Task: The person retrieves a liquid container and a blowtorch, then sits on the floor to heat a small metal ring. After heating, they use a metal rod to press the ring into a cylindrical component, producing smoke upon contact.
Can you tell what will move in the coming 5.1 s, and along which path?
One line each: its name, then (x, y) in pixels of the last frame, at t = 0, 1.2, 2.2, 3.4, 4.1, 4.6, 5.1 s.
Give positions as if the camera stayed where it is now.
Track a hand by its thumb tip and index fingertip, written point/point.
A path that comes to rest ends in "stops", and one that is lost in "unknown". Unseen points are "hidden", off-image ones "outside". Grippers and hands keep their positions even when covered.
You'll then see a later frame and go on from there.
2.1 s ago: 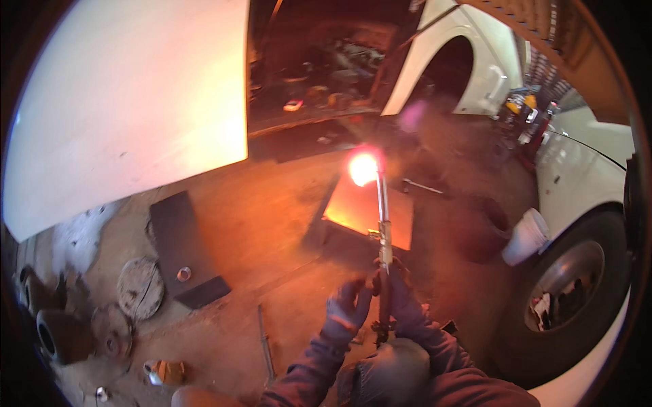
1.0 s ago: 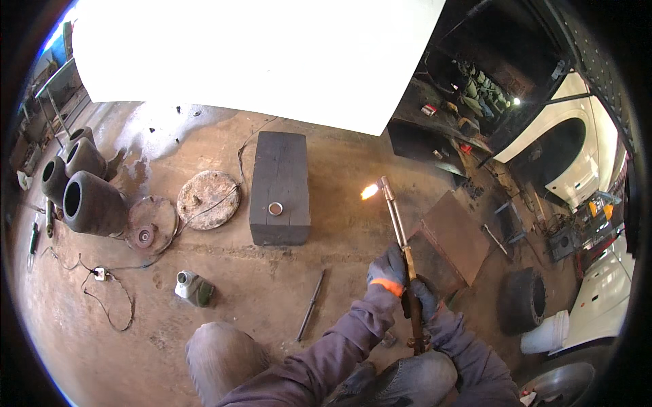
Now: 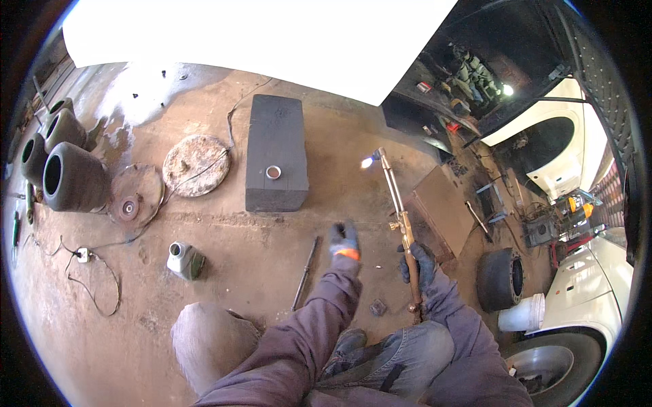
dark metal rod: (306, 273) (306, 273) (306, 273) (306, 273) (305, 267) (305, 251) (303, 192)
left hand: (346, 224)/(341, 223) (401, 285)/(394, 292) (411, 282)/(398, 289) (417, 314)/(414, 313) (310, 287)/(300, 283) (298, 260)/(295, 260) (295, 199)/(292, 204)
right hand: (411, 242)/(398, 249) (407, 240)/(397, 244) (410, 235)/(399, 240) (409, 235)/(399, 239) (403, 242)/(395, 246) (405, 246)/(395, 243) (407, 266)/(403, 254)

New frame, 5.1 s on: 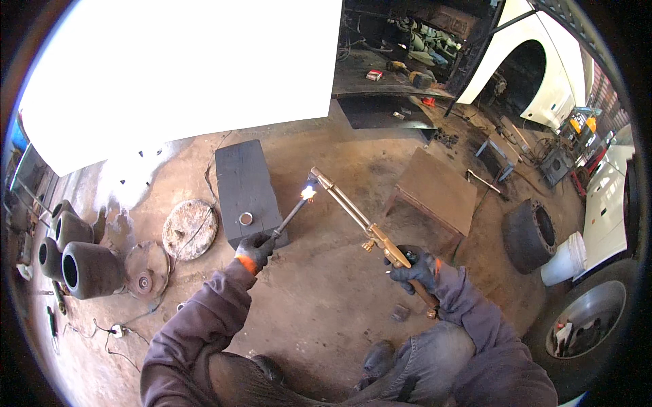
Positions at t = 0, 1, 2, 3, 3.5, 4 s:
dark metal rod: (279, 230) (293, 223) stops
left hand: (275, 238)/(275, 242) (290, 236)/(287, 236) stops

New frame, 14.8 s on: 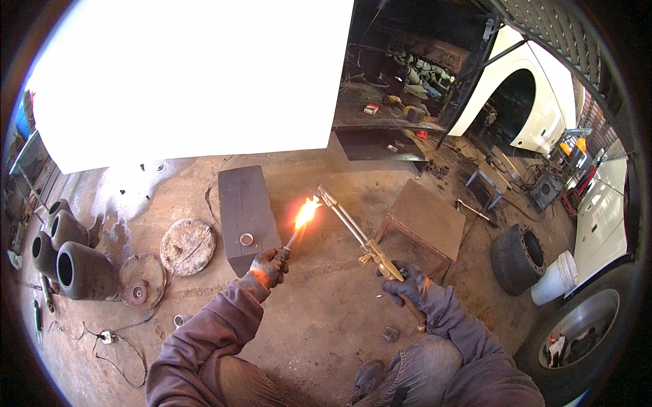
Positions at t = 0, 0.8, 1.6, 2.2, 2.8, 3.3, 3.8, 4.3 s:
brass gas cutting torch: (374, 250) (373, 252) (390, 253) (391, 254) (392, 248) (380, 259) stops
dark metal rod: (288, 245) (288, 246) (290, 272) (278, 301) (282, 272) (282, 249) stops
left hand: (285, 249)/(288, 257) (286, 251)/(287, 256) (283, 281)/(284, 275) (270, 312)/(274, 304) (282, 278)/(281, 278) (286, 256)/(284, 257) stops
right hand: (385, 287)/(381, 276) (384, 287)/(380, 277) (396, 287)/(393, 277) (397, 286)/(395, 276) (400, 282)/(397, 273) (391, 290)/(389, 283) stops

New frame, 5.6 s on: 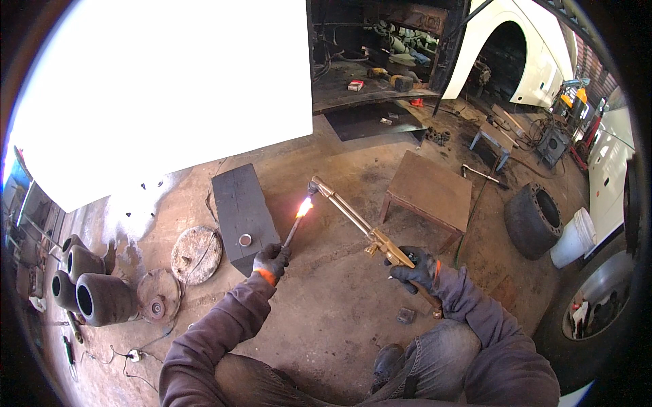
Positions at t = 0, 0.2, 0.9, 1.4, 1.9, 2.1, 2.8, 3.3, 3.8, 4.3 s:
dark metal rod: (286, 243) (288, 243) (290, 240) (289, 240) (290, 239) (290, 240) (291, 238) (292, 237) (272, 242) (287, 239)

